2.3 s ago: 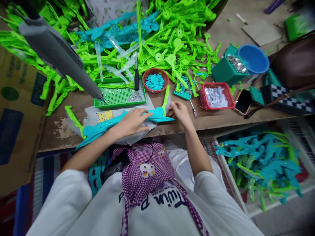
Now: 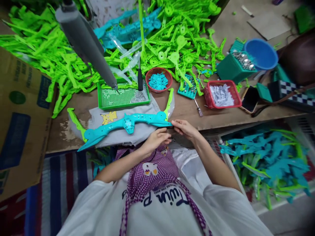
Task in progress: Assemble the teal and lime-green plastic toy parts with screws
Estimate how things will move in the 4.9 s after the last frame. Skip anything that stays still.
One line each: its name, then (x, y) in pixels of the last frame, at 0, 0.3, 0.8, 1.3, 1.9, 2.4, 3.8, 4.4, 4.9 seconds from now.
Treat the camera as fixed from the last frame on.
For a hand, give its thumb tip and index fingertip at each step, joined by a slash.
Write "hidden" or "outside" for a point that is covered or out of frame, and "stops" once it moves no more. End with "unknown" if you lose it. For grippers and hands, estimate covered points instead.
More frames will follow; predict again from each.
grey electric screwdriver: (88, 45) (88, 45) (88, 45) (88, 45) (114, 52) (117, 56) (150, 90) (142, 94) (141, 97)
left hand: (170, 133)/(169, 131) (173, 121)/(175, 126) (174, 122)/(175, 125) (174, 124)/(173, 128) (174, 127)/(171, 132) (171, 123)/(171, 132) (172, 124)/(172, 130) (173, 127)/(170, 134) (173, 129)/(168, 135)
right hand: (170, 121)/(174, 128) (172, 121)/(175, 125) (174, 121)/(176, 125) (158, 92)/(154, 87) (100, 65)/(109, 70) (109, 62)/(108, 67) (144, 100)/(139, 101) (135, 103)/(131, 103) (133, 111)/(136, 112)

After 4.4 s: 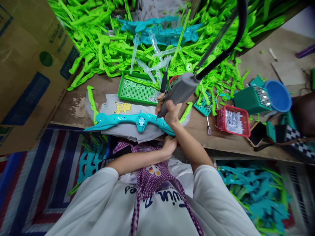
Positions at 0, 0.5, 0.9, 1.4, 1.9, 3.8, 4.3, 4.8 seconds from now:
grey electric screwdriver: (178, 93) (174, 95) (167, 52) (167, 52) (165, 53) (188, 96) (157, 48) (158, 50)
right hand: (167, 100)/(157, 100) (161, 107)/(158, 110) (159, 60)/(153, 69) (153, 59)/(148, 65) (154, 58)/(149, 65) (178, 106)/(170, 105) (151, 54)/(146, 63) (152, 56)/(146, 63)

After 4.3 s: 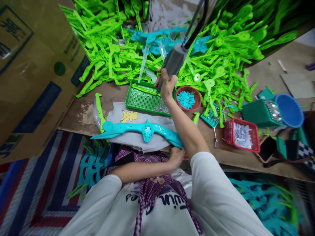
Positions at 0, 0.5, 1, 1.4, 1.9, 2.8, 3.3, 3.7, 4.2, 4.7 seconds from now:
grey electric screwdriver: (172, 66) (171, 66) (261, 104) (251, 134) (236, 131) (166, 65) (175, 61) (274, 146) (263, 165) (255, 161)
right hand: (163, 68)/(157, 75) (164, 70)/(156, 75) (232, 105)/(205, 101) (227, 134)/(201, 126) (210, 133)/(195, 127) (157, 68)/(149, 74) (166, 62)/(156, 64) (236, 143)/(206, 129) (227, 156)/(202, 140) (220, 156)/(200, 137)

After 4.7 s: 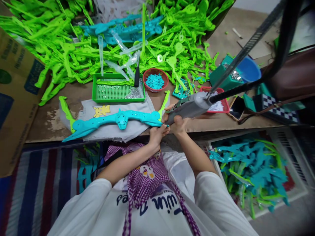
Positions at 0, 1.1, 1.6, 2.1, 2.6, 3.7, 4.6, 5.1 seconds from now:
teal toy bow with lime-green limbs: (122, 119) (125, 118) (125, 118) (127, 117) (132, 125) (127, 130) (128, 130) (126, 123)
grey electric screwdriver: (190, 108) (165, 65) (107, 58) (61, 34) stops
small metal hand screwdriver: (191, 111) (191, 111) (191, 111) (191, 111) (191, 111) (194, 116) (178, 133) (166, 146)
left hand: (169, 123)/(167, 126) (164, 132)/(158, 122) (135, 91)/(124, 78) (140, 124)/(142, 111) (137, 131)/(143, 123) (138, 134)/(144, 123) (142, 136)/(146, 131) (140, 124)/(140, 120)
right hand: (176, 118)/(164, 110) (159, 87)/(157, 81) (170, 111)/(168, 113) (166, 106)/(168, 111) (172, 111)/(164, 107) (194, 123)/(192, 121) (167, 153)/(166, 156) (166, 145)/(164, 148)

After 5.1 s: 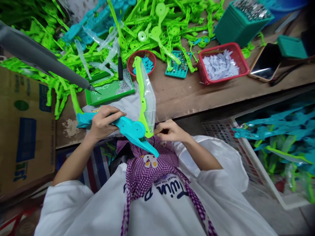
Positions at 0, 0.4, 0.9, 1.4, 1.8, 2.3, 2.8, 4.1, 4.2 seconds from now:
teal toy bow with lime-green limbs: (109, 122) (114, 120) (115, 115) (107, 114) (106, 111) (107, 108) (116, 113) (116, 120) (117, 120)
small metal hand screwdriver: (157, 136) (159, 140) hidden hidden hidden hidden (185, 87) (175, 92) (175, 92)
left hand: (124, 119)/(126, 115) (127, 122)/(130, 119) (134, 129)/(135, 119) (150, 130)/(149, 129) (149, 126)/(146, 125) (151, 125)/(151, 121) (105, 117)/(103, 110) (69, 136)/(77, 131) (66, 136)/(75, 131)
right hand: (156, 134)/(154, 137) (163, 139)/(163, 140) (150, 93)/(152, 99) (145, 95)/(153, 101) (170, 107)/(165, 105) (164, 88)/(166, 96) (183, 91)/(184, 94) (110, 138)/(107, 129) (89, 151)/(93, 146)

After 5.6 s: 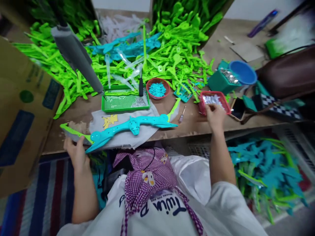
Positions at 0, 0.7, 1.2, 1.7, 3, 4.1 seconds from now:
right hand: (206, 108)/(204, 108) (217, 95)/(215, 95) (168, 112)/(166, 111) (150, 120)/(147, 116) (149, 121)/(149, 116) (147, 131)/(144, 126)

